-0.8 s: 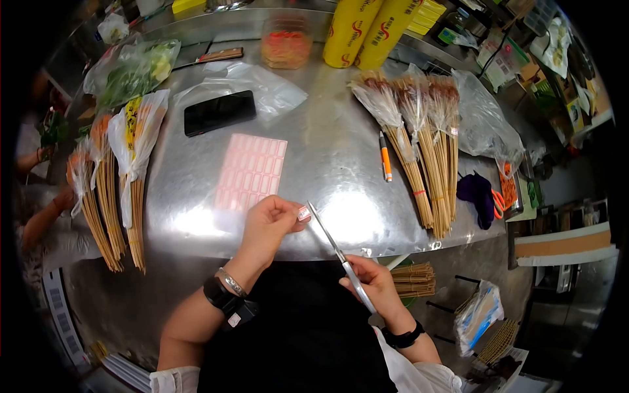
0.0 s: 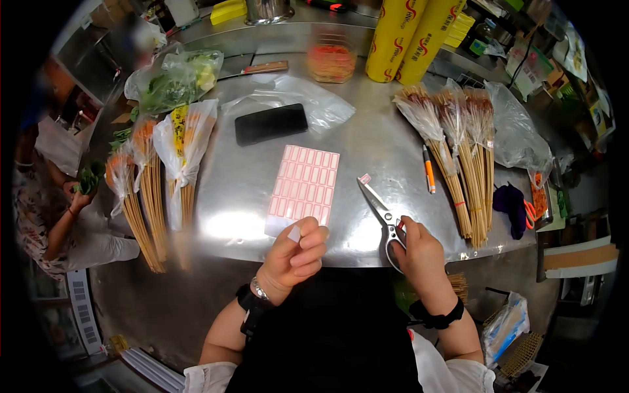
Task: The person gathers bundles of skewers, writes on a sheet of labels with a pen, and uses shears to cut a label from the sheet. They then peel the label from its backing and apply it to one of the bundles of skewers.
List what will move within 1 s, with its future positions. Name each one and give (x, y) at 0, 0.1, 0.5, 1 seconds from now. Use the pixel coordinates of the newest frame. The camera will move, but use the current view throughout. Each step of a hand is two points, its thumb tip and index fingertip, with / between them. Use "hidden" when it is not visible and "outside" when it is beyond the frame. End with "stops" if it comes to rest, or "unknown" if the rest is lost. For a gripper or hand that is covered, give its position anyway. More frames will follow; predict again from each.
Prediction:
metal shears: (387, 218) (385, 214) (375, 216) (343, 225)
small red-and-white label: (294, 234) (291, 237) (215, 247) (137, 241)
left hand: (294, 225)/(299, 235) (300, 229)/(301, 239) (205, 245)/(213, 246) (129, 242)/(134, 243)
right hand: (396, 245)/(404, 220) (397, 239)/(402, 216) (394, 239)/(397, 217) (209, 294)/(185, 269)

